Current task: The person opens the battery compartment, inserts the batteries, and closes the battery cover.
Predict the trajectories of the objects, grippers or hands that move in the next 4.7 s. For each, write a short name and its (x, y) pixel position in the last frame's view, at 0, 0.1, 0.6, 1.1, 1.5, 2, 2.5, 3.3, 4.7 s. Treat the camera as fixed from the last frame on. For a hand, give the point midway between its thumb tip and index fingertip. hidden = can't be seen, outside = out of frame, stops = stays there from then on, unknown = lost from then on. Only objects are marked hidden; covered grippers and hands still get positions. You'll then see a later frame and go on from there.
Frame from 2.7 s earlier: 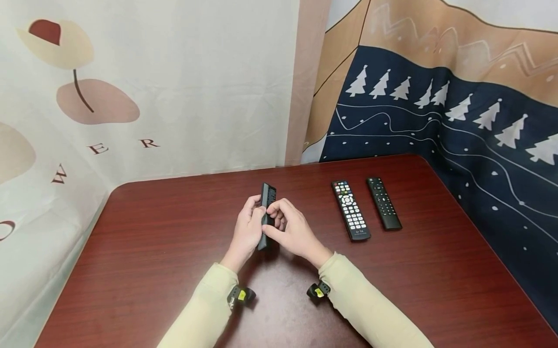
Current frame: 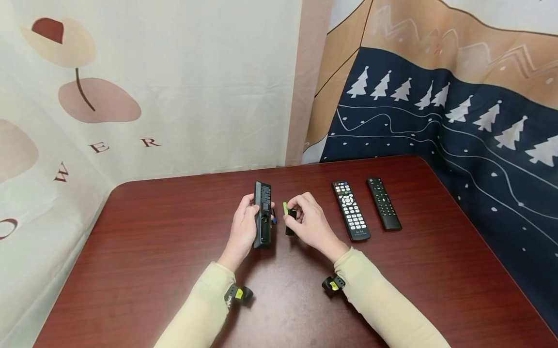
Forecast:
black remote with battery compartment facing up: (262, 215) (262, 214) (260, 215) (258, 214) (255, 215) stops
black battery cover: (290, 222) (293, 222) (302, 220) (309, 220) (313, 220) (316, 219) (317, 219) (316, 217) hidden
left hand: (252, 200) (252, 201) (249, 200) (245, 199) (244, 198) stops
right hand: (280, 214) (281, 214) (290, 212) (297, 213) (301, 215) (305, 217) (308, 220) (305, 217) (286, 215)

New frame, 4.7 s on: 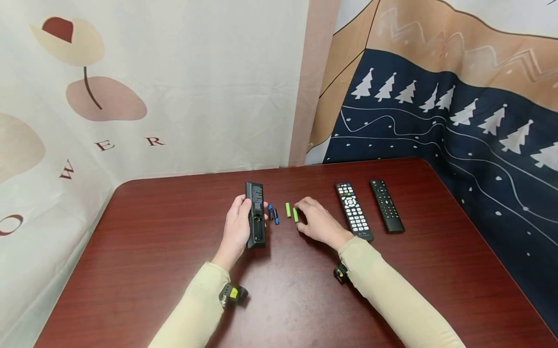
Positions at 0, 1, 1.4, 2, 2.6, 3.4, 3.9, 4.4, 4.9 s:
green battery: (296, 215) (296, 216) (296, 218) (296, 218) (297, 218) (296, 221) (293, 222) (288, 224) (284, 226)
right hand: (288, 215) (287, 218) (287, 219) (287, 220) (289, 220) (287, 221) (284, 223) (279, 225) (275, 227)

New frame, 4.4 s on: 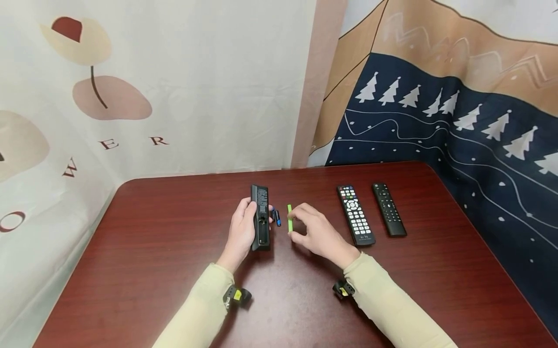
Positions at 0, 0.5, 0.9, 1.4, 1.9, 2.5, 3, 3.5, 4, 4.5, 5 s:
green battery: (290, 225) (286, 228) (283, 232) (280, 235) (276, 236) (274, 237) (273, 237) (273, 236) (272, 232) stops
right hand: (281, 227) (277, 228) (273, 233) (270, 236) (266, 239) stops

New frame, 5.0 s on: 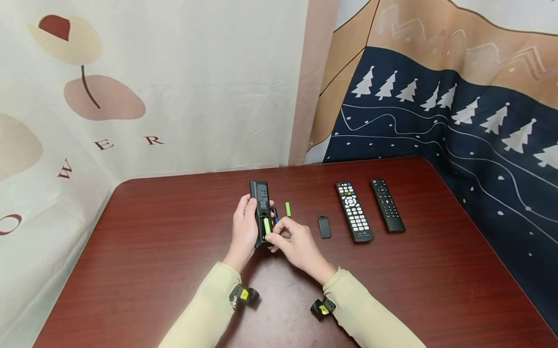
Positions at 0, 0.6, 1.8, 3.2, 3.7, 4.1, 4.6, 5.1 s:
right hand: (262, 238) (264, 238) (269, 233) (285, 217) (283, 213) (279, 209) (277, 207) (275, 205)

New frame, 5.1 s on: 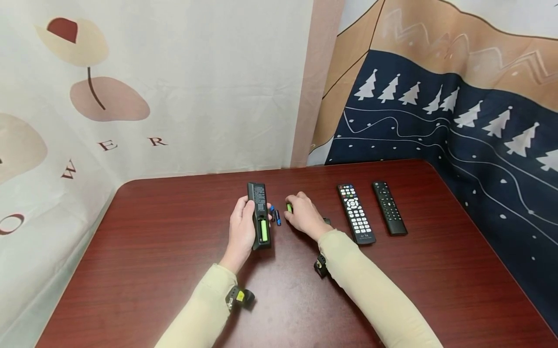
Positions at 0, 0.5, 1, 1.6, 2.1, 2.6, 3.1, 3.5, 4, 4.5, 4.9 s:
green battery: (289, 208) (290, 209) (290, 210) (288, 209) (285, 210) (281, 214) (279, 217) (277, 220) (274, 224) (271, 227) (267, 228)
right hand: (277, 207) (280, 209) (280, 210) (278, 211) (277, 211) (274, 213) (271, 215) (268, 217) (265, 219) (263, 220) (260, 221)

